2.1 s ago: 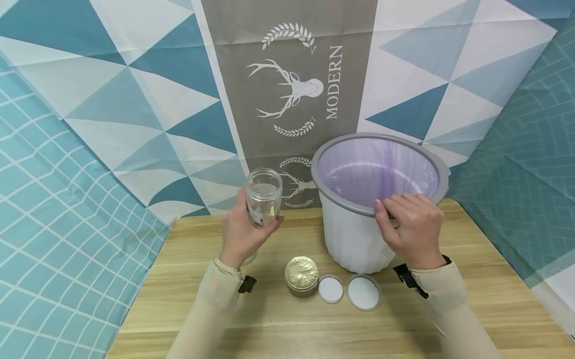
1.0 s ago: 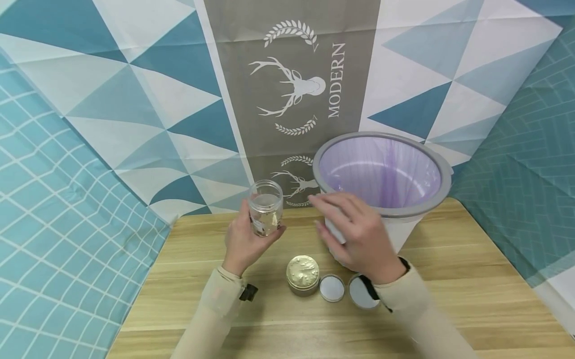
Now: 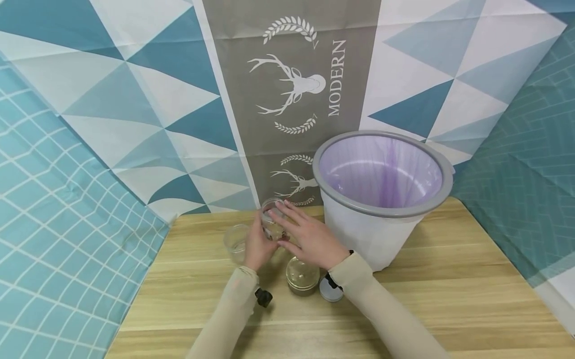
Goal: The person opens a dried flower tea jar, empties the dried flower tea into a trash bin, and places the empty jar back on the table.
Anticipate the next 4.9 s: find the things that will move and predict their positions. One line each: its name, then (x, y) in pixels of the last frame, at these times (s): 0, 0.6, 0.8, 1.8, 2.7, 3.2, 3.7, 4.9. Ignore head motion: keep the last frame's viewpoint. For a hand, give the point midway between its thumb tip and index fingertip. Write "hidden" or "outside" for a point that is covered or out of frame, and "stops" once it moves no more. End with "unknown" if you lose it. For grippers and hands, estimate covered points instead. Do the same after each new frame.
clear flower tea jar: (303, 282) (303, 282) (303, 282) (303, 282) (298, 280) (298, 269) (304, 266) (303, 263)
gold screw lid: (303, 271) (303, 271) (303, 271) (303, 271) (300, 271) (303, 261) (312, 255) (316, 254)
left hand: (273, 223) (274, 229) (273, 230) (267, 259) (291, 274) (300, 268) (309, 267) (310, 266)

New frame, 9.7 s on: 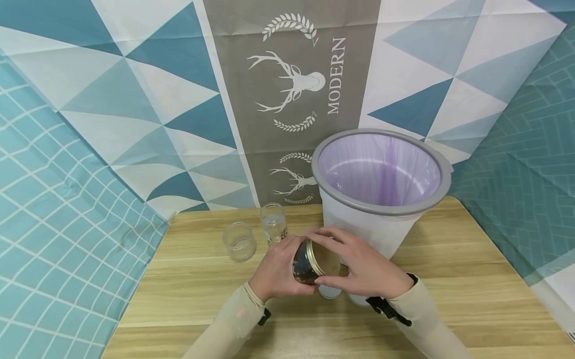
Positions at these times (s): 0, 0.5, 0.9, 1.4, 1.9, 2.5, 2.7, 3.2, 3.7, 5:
clear flower tea jar: (307, 262) (308, 261) (308, 262) (308, 262) (307, 263) (306, 266) (305, 265) (304, 262) (304, 259) (299, 251)
gold screw lid: (323, 258) (324, 256) (324, 257) (324, 259) (324, 261) (327, 264) (327, 263) (330, 259) (336, 258) (329, 264)
left hand: (311, 266) (310, 266) (309, 267) (311, 267) (312, 267) (312, 271) (311, 271) (309, 269) (303, 267) (296, 258)
right hand: (306, 259) (309, 250) (306, 256) (308, 260) (309, 263) (313, 267) (314, 267) (317, 264) (323, 261) (318, 268)

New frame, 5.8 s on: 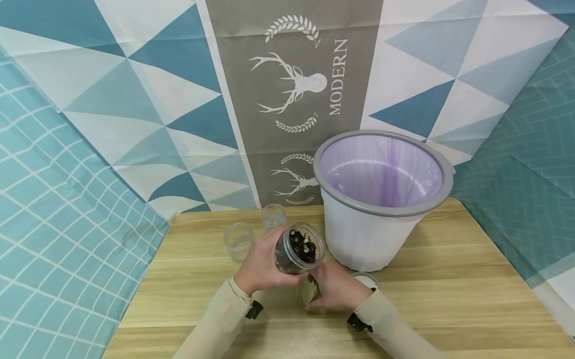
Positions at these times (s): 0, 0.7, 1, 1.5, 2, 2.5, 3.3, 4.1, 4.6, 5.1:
clear flower tea jar: (299, 249) (300, 250) (300, 250) (298, 238) (301, 208) (308, 172) (322, 126) (344, 125) (352, 127) (357, 132)
left hand: (297, 257) (299, 257) (299, 256) (298, 242) (301, 212) (308, 176) (320, 129) (341, 123) (348, 128) (351, 128)
right hand: (298, 291) (297, 297) (296, 298) (311, 269) (368, 231) (394, 204) (389, 210) stops

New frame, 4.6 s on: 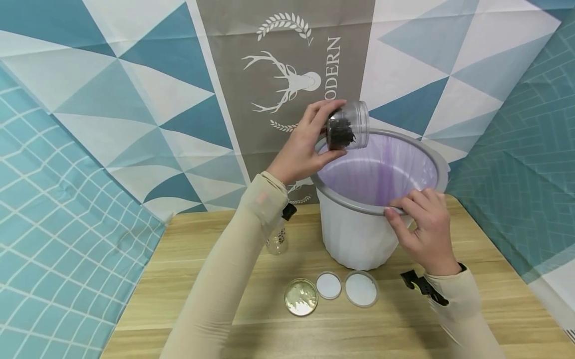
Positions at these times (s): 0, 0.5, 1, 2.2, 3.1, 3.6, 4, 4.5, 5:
clear flower tea jar: (346, 126) (351, 131) (351, 131) (356, 137) (358, 140) (355, 140) (344, 136) (315, 164) (301, 191)
left hand: (341, 127) (345, 127) (345, 128) (350, 134) (353, 137) (348, 137) (334, 133) (303, 167) (299, 193)
right hand: (384, 210) (385, 210) (385, 210) (384, 211) (385, 211) (385, 210) (383, 208) (362, 202) (307, 200)

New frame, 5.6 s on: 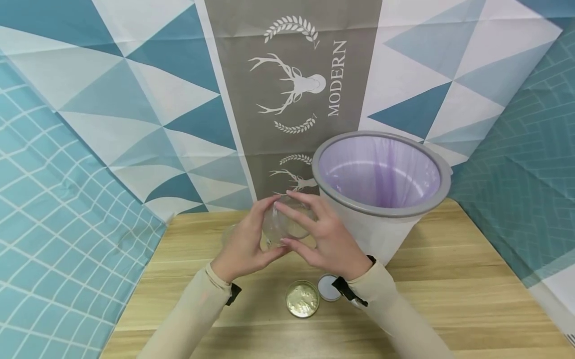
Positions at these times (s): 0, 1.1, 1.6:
clear flower tea jar: (287, 222) (266, 260) (265, 264)
left hand: (280, 222) (261, 263) (261, 268)
right hand: (274, 226) (255, 261) (255, 264)

